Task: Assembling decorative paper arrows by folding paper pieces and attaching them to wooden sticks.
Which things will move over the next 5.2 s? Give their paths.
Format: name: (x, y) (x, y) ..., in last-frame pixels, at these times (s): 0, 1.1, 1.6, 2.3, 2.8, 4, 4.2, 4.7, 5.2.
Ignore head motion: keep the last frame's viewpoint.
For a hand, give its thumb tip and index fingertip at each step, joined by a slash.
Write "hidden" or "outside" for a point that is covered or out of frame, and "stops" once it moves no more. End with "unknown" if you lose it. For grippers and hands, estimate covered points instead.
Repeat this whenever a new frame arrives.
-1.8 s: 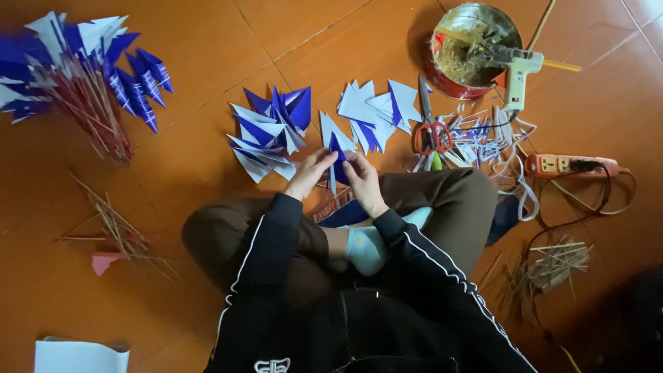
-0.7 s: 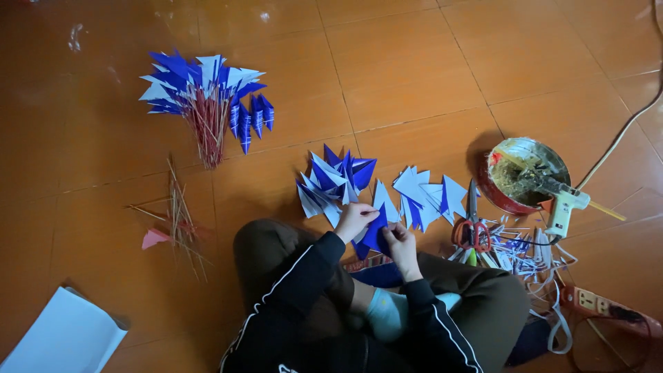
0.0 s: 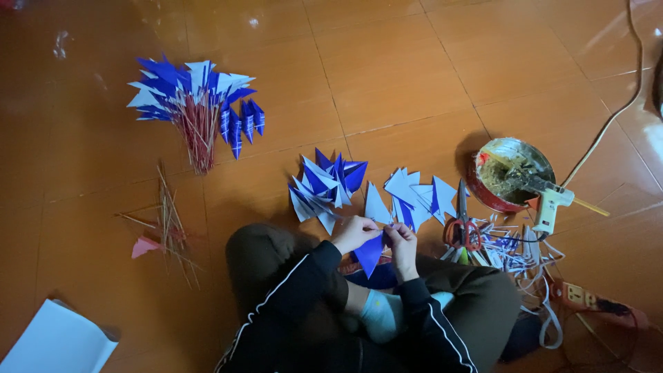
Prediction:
blue and white paper triangle: (370, 253) (399, 237) (374, 231) (376, 251) (379, 241) (378, 234) (376, 242) (389, 245) (376, 250)
left hand: (381, 234)/(379, 231) (353, 229)/(355, 228) (368, 233)/(368, 235) (377, 251)/(379, 258) (379, 247)/(376, 256) (375, 242)/(370, 256) (381, 243)/(374, 248) (375, 247)/(377, 246) (374, 249)/(371, 247)
right hand: (385, 226)/(388, 233) (423, 224)/(424, 232) (391, 238)/(391, 237) (392, 251)/(383, 250) (388, 240)/(386, 241) (398, 225)/(391, 230) (382, 231)/(384, 239) (406, 226)/(408, 234) (405, 226)/(406, 229)

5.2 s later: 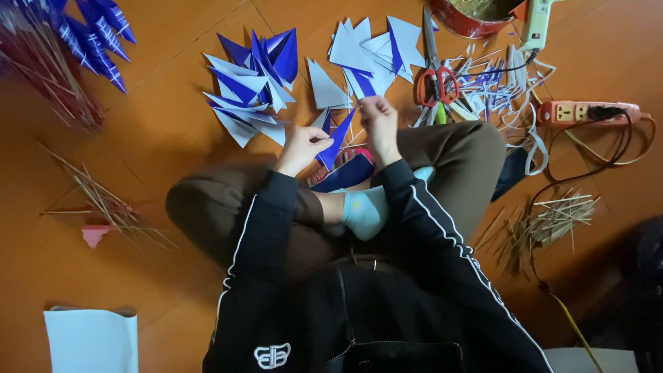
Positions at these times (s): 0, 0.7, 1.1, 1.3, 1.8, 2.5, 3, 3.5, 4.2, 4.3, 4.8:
blue and white paper triangle: (335, 142) (321, 123) (326, 121) (332, 112) (347, 97) hidden hidden hidden hidden hidden hidden
blue and white paper triangle: hidden hidden (312, 123) (322, 123) (311, 106) (244, 94) (244, 94) (244, 94) (244, 94) (244, 94) hidden
blue and white paper triangle: hidden hidden hidden hidden hidden (318, 141) (324, 140) (324, 139) (322, 144) (322, 144) (344, 121)
left hand: (332, 142)/(329, 140) (315, 111)/(313, 110) (309, 116)/(313, 111) (314, 123)/(316, 114) (300, 120)/(301, 115) (284, 110)/(279, 103) (325, 130)/(319, 128) (321, 130)/(319, 130) (314, 131)/(316, 121) (316, 135)/(319, 126) (308, 139)/(302, 135)
right hand: (360, 102)/(362, 107) (322, 139)/(320, 115) (332, 121)/(324, 121) (333, 124)/(339, 107) (358, 114)/(359, 92) (326, 142)/(326, 147) (326, 140)/(324, 133) (324, 132)/(325, 131) (321, 135)/(324, 134) (324, 137)/(326, 132) (354, 115)/(357, 113)

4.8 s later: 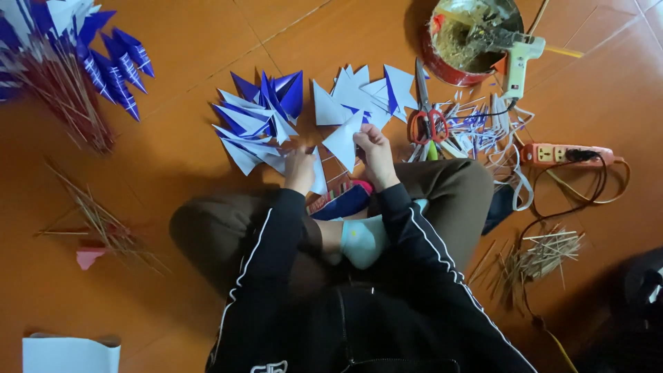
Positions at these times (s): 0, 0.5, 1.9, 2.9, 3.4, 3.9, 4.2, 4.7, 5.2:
blue and white paper triangle: (345, 140) (326, 126) (331, 188) (324, 175) (319, 168) (317, 171) (316, 169) (324, 182) (333, 187)
blue and white paper triangle: (316, 172) (321, 153) hidden hidden hidden hidden hidden hidden hidden
left hand: (309, 156)/(303, 152) (318, 140)/(314, 139) (306, 186)/(317, 186) (319, 155)/(318, 156) (313, 150)/(313, 151) (315, 150)/(312, 149) (310, 148)/(311, 148) (323, 156)/(321, 154) (336, 166)/(336, 164)
right hand: (355, 134)/(357, 133) (339, 145)/(344, 146) (357, 163)/(355, 166) (335, 172)/(331, 174) (320, 182)/(324, 191) (320, 184)/(323, 194) (321, 182)/(325, 194) (328, 168)/(331, 163) (340, 154)/(345, 161)

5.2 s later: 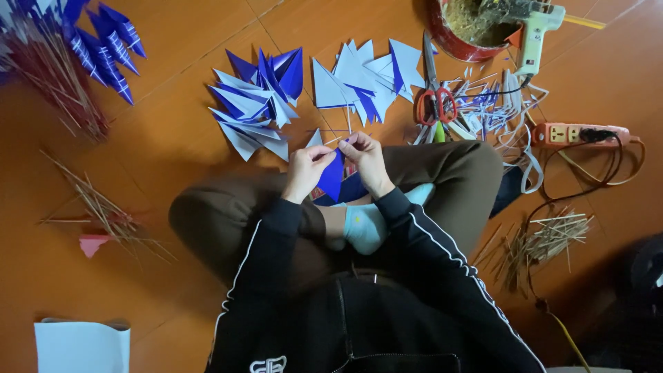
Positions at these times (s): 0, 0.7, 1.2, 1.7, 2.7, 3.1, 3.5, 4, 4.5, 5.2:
red-handled scissors: (434, 93) (434, 93) (427, 85) (353, 142) (328, 159) (330, 160) (415, 96) (425, 102) stops
blue and white paper triangle: (331, 175) (327, 177) (322, 157) (313, 156) (313, 157) (314, 158) (317, 160) (322, 163) (324, 166) (342, 141)
left hand: (334, 154)/(334, 152) (331, 153)/(329, 152) (320, 137)/(315, 135) (310, 131)/(307, 131) (312, 134)/(309, 134) (314, 134)/(311, 134) (316, 135)/(313, 133) (328, 147)/(326, 146) (330, 149)/(330, 147) (309, 141)/(310, 143)
right hand: (338, 142)/(344, 149) (328, 140)/(333, 144) (423, 105)/(430, 78) (343, 155)/(345, 146) (327, 168)/(323, 166) (326, 168)/(325, 166) (410, 98)/(418, 93) (340, 146)/(338, 136) (330, 151)/(331, 148) (362, 126)/(364, 127)

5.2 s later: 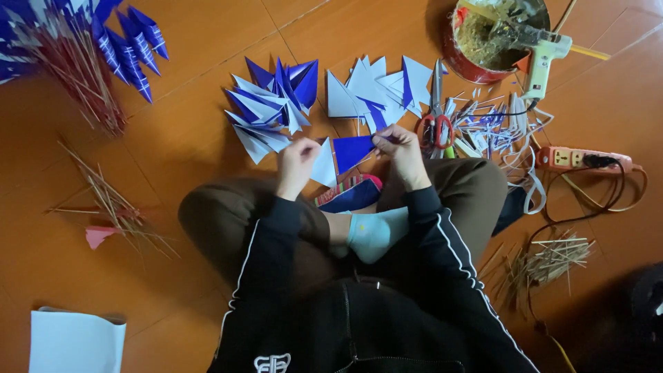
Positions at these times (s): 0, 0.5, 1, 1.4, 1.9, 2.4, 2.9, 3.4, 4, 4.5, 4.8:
blue and white paper triangle: (352, 151) (337, 159) (340, 172) (341, 165) (341, 167) (343, 167) (340, 168) (338, 172) (356, 161) (341, 179) (327, 147)
left hand: (319, 149)/(320, 151) (330, 159)/(333, 158) (342, 187)/(349, 155) (346, 169)/(345, 181) (347, 163)/(347, 178) (349, 163)/(346, 181) (344, 163)/(342, 182) (341, 156)/(340, 151) (344, 171)/(345, 169) (344, 170)/(343, 171) (322, 141)/(324, 140)
right hand: (373, 138)/(375, 139) (358, 156)/(358, 153) (363, 158)/(360, 162) (357, 152)/(350, 141) (349, 146)/(351, 151) (348, 147)/(352, 152) (390, 123)/(398, 130) (339, 150)/(344, 156) (370, 132)/(375, 139) (364, 141)/(363, 143) (336, 163)/(333, 159)

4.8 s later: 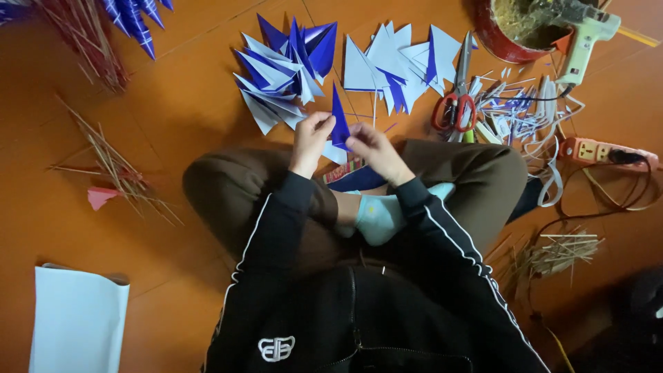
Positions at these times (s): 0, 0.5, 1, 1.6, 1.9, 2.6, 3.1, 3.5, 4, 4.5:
blue and white paper triangle: (339, 122) (339, 123) (348, 122) (342, 96) (285, 69) stops
blue and white paper triangle: hidden hidden (337, 131) (286, 87) (272, 42) (272, 42) (272, 42) (272, 42) (272, 42) hidden
blue and white paper triangle: (335, 153) (335, 153) (335, 153) (335, 153) (335, 153) (336, 146) (338, 135) (351, 126) (347, 136) (353, 146)
left hand: (333, 116)/(335, 115) (338, 116)/(333, 110) (333, 123)/(338, 113) (282, 101)/(282, 91) (297, 103)/(300, 111) (328, 129)/(329, 123) (327, 130)/(330, 124) (323, 133)/(329, 131) (340, 114)/(336, 112) (346, 127)/(346, 124)
right hand: (347, 141)/(344, 136) (344, 140)/(344, 131) (350, 133)/(350, 123) (358, 101)/(352, 90) (337, 104)/(335, 113) (336, 135)/(335, 139) (329, 136)/(333, 145) (355, 127)/(347, 119) (347, 139)/(344, 137) (351, 112)/(355, 116)

